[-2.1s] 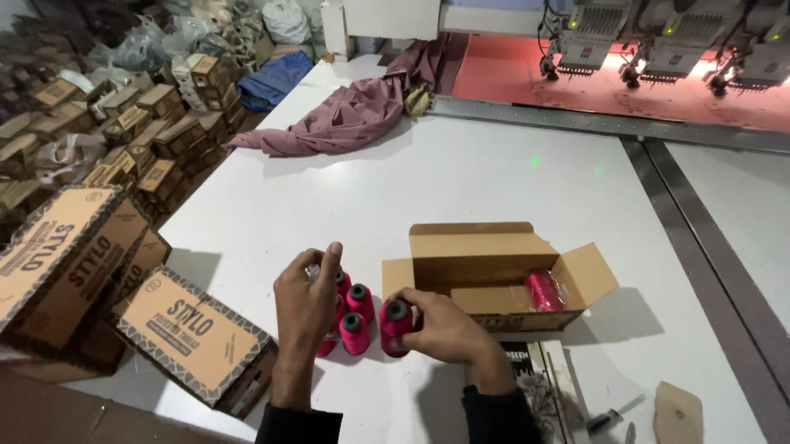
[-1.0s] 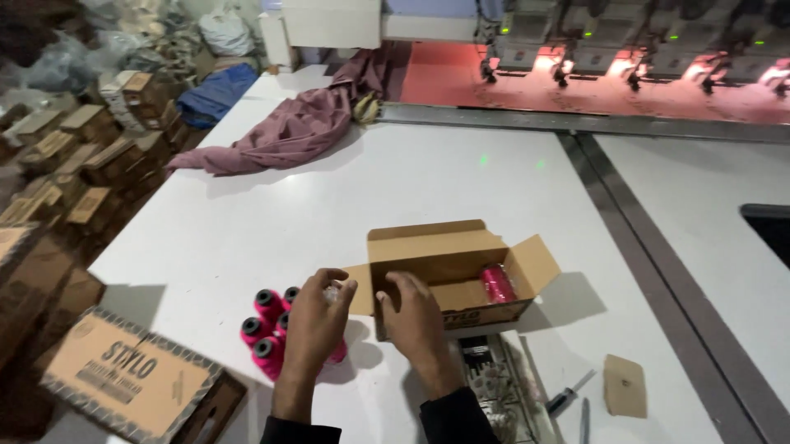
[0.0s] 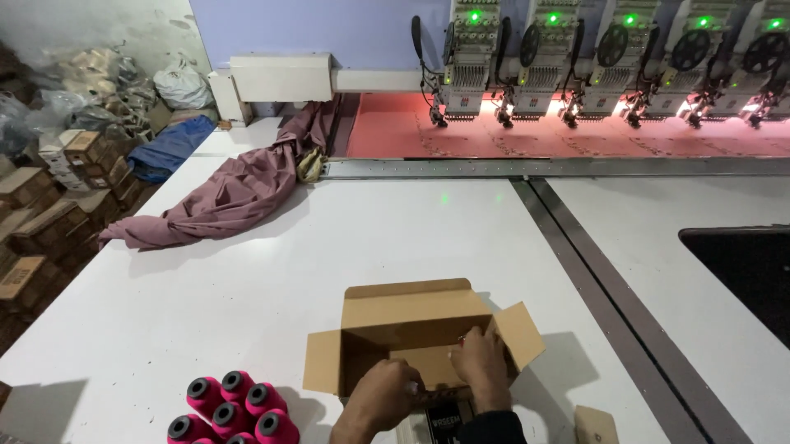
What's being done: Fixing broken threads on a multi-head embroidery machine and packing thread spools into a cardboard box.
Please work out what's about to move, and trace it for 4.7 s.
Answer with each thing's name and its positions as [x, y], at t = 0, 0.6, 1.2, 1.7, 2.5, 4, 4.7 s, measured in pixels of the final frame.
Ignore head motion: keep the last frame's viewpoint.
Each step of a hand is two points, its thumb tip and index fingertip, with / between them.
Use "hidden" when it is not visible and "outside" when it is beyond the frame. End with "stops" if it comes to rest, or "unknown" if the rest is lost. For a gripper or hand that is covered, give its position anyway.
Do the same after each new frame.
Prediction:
pink thread spool: hidden [422, 353] [363, 330] [344, 334] [346, 340] [370, 329] [367, 325]
crumpled clear plastic wrappers: [413, 387] [385, 358] [341, 338] [309, 341] [322, 335] [310, 345] [285, 341]
open cardboard box: [417, 342] [415, 340] [435, 352] stops
left hand: [416, 395]/[420, 394] [385, 357]/[395, 349] [359, 318]/[360, 306] [324, 315]/[333, 319] [337, 313]/[338, 331] [303, 318]/[294, 315] [315, 322]/[308, 343]
right hand: [449, 349]/[468, 342] [421, 362]/[437, 355] [368, 313]/[366, 292] [346, 326]/[356, 297] [349, 308]/[338, 302] [382, 308]/[382, 287] [368, 318]/[377, 284]

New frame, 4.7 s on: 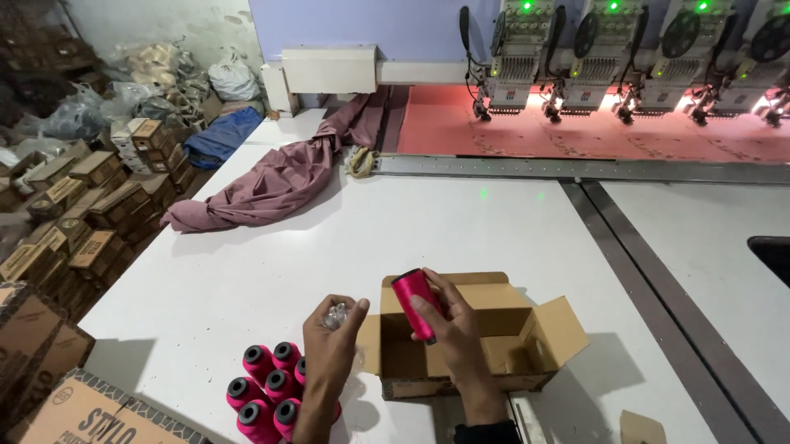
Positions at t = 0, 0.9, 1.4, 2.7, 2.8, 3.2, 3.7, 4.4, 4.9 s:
pink thread spool: [418, 305] [406, 313] [406, 307] [410, 295] [409, 296] [397, 309] [371, 286] [339, 358] [338, 368]
crumpled clear plastic wrappers: [336, 316] [331, 312] [350, 317] [343, 311] [343, 312] [332, 311] [301, 361] [233, 389] [278, 379]
left hand: [364, 301]/[357, 320] [348, 295]/[353, 308] [373, 302]/[373, 319] [377, 296]/[378, 293] [370, 295]/[371, 298] [345, 302]/[340, 310] [322, 360]/[317, 369] [267, 370]/[256, 373] [247, 352]/[267, 330]
right hand: [416, 300]/[423, 269] [399, 326]/[416, 294] [397, 326]/[409, 290] [408, 316]/[423, 277] [403, 320]/[417, 280] [400, 332]/[407, 285] [368, 309]/[381, 273] [328, 368]/[335, 337] [278, 422]/[278, 349]

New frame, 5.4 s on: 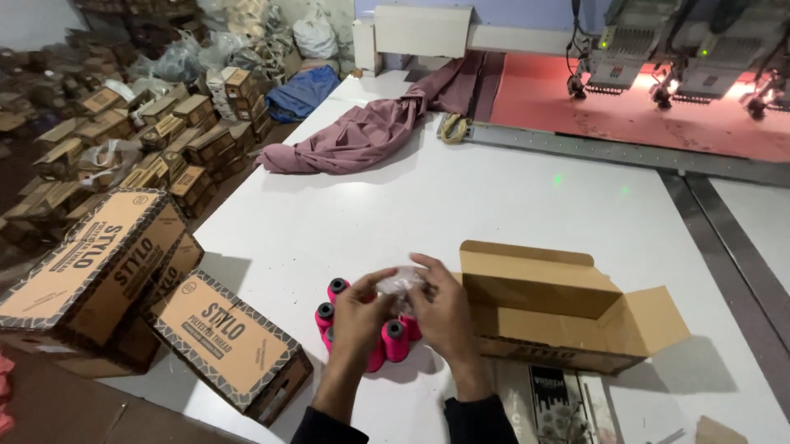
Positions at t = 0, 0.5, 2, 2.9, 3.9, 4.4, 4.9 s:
crumpled clear plastic wrappers: [401, 286] [353, 274] [264, 276] [196, 388] hidden hidden hidden
left hand: [392, 297]/[397, 269] [337, 269]/[354, 257] [266, 282]/[267, 259] outside/[104, 429] unknown
right hand: [409, 284]/[407, 257] [359, 273]/[353, 258] [270, 278]/[258, 268] [211, 381]/[201, 360] unknown

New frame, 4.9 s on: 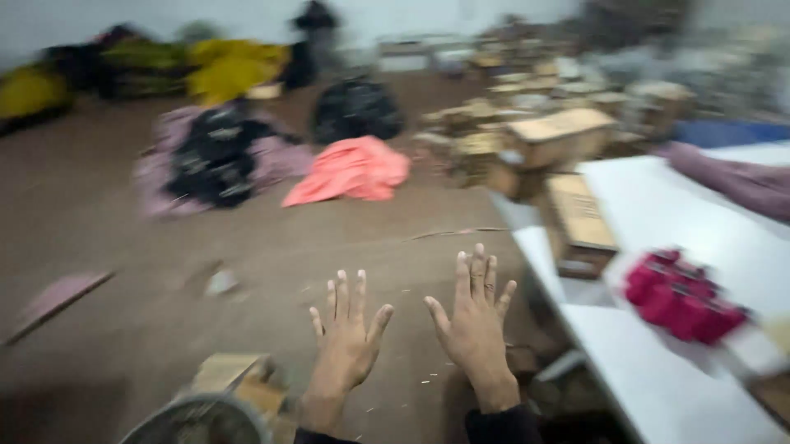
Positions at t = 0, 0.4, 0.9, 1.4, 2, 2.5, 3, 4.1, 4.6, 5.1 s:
pink thread spool: [686, 313] [686, 313] [686, 313] [686, 317] [742, 291] outside outside stops
pink thread spool: [719, 319] [719, 319] [719, 319] [729, 318] outside outside outside outside outside outside
left hand: [387, 308]/[360, 273] [633, 308]/[616, 267] [679, 334]/[685, 283] [687, 260]/[700, 229] [768, 250]/[776, 236] outside [758, 355]/[757, 362] [775, 374]/[788, 359] outside outside
right hand: [427, 300]/[463, 255] [659, 306]/[721, 288] [695, 329]/[748, 316] [678, 314]/[707, 310] [745, 290]/[778, 299] outside outside [782, 389]/outside outside outside

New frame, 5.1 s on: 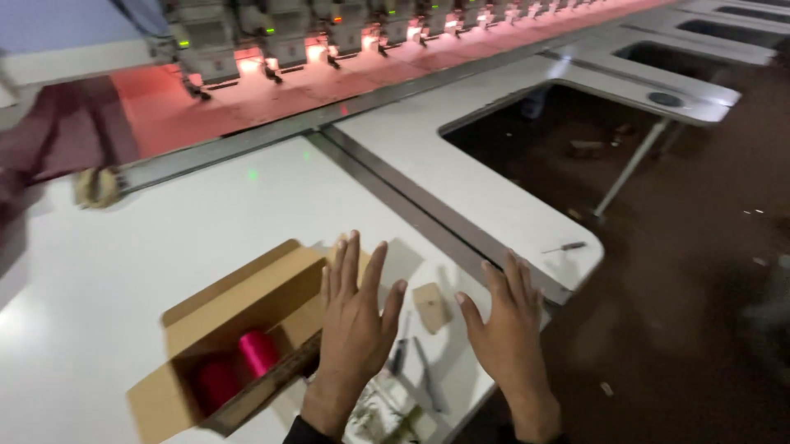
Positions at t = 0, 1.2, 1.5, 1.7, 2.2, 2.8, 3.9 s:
left hand: [402, 285]/[384, 244] [618, 164]/[608, 141] [583, 141]/[571, 118] [570, 128]/[560, 108] [513, 120]/[501, 110] [444, 95]/[433, 87] [352, 62]/[348, 64]
right hand: [461, 297]/[483, 266] [644, 187]/[655, 165] [604, 149]/[608, 127] [575, 143]/[577, 117] [526, 124]/[519, 107] [455, 96]/[453, 80] [358, 71]/[357, 70]

